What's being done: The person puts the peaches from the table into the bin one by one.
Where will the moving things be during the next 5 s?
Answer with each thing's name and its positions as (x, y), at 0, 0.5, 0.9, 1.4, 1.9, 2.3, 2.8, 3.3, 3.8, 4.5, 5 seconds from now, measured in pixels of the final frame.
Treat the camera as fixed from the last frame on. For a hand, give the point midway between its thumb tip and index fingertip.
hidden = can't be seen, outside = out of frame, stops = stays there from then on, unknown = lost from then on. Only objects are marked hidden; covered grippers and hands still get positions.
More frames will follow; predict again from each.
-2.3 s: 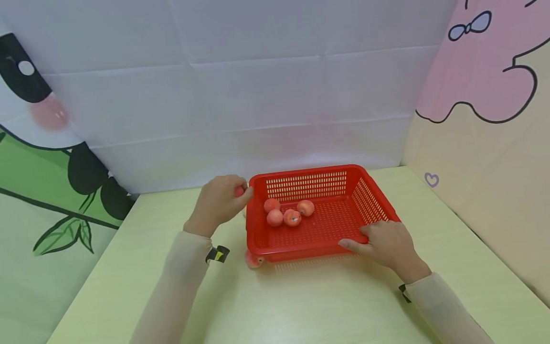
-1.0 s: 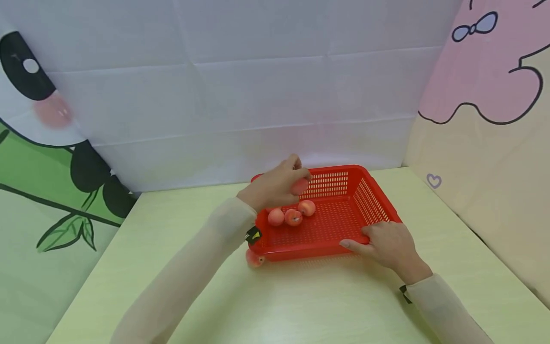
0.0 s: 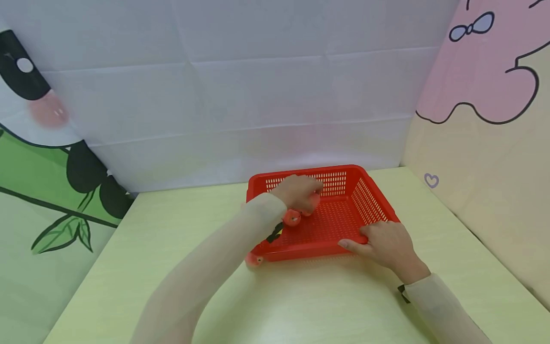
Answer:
pink peach: (314, 200) (315, 210) (310, 217) (309, 217) (312, 221) (318, 218) stops
left hand: (308, 202) (307, 213) (304, 216) (306, 218) (311, 210) (310, 196) (294, 173) (265, 162) (247, 194) (240, 227) (247, 246)

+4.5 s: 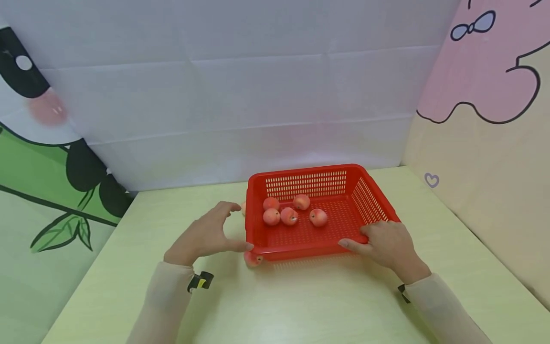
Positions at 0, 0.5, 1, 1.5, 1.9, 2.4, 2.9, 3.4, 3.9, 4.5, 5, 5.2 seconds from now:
pink peach: (253, 259) (253, 259) (255, 259) (257, 260) (257, 260) (255, 258) (249, 248) (243, 239) hidden hidden hidden hidden
left hand: (239, 226) (247, 245) (258, 251) (264, 249) (265, 249) (265, 244) (259, 243) (246, 243) (232, 234) (221, 224) (222, 214) (228, 210)

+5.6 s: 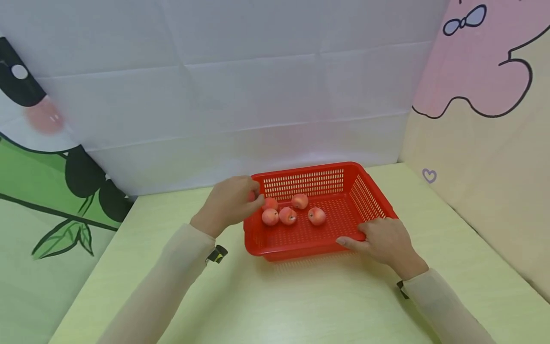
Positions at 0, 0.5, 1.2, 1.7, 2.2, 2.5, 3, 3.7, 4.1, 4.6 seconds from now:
pink peach: hidden hidden (286, 203) (287, 212) (289, 214) (285, 220) (279, 228) (279, 229) stops
left hand: (248, 202) (268, 196) (285, 212) (288, 218) (288, 216) (291, 221) (282, 230) (285, 225) (282, 224) unknown

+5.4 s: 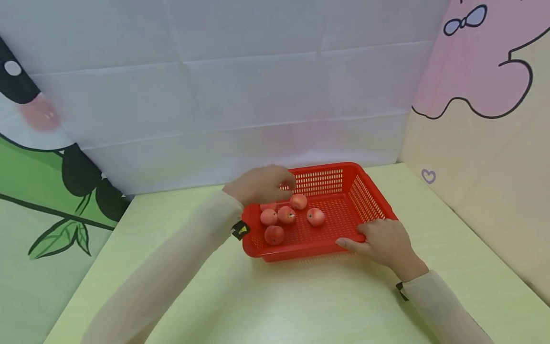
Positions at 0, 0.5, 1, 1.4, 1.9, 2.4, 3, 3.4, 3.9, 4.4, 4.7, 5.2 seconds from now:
pink peach: hidden hidden hidden hidden hidden hidden hidden hidden hidden hidden (222, 203) (220, 191)
left hand: (284, 195) (241, 155) (231, 187) (236, 202) (244, 217) (252, 221) (257, 217) (256, 216) (248, 219) (231, 211) (224, 203) (223, 194)

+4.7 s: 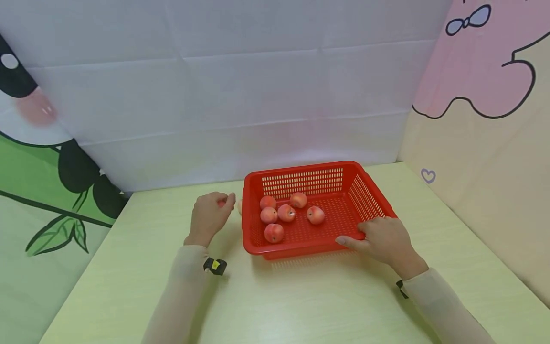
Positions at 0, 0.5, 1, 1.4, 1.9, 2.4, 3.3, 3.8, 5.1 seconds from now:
pink peach: (223, 201) (221, 189) (260, 172) (283, 168) (303, 180) (304, 194) (300, 218) (300, 222) hidden
left hand: (225, 202) (223, 193) (260, 175) (281, 170) (301, 184) (297, 197) (301, 220) (301, 224) unknown

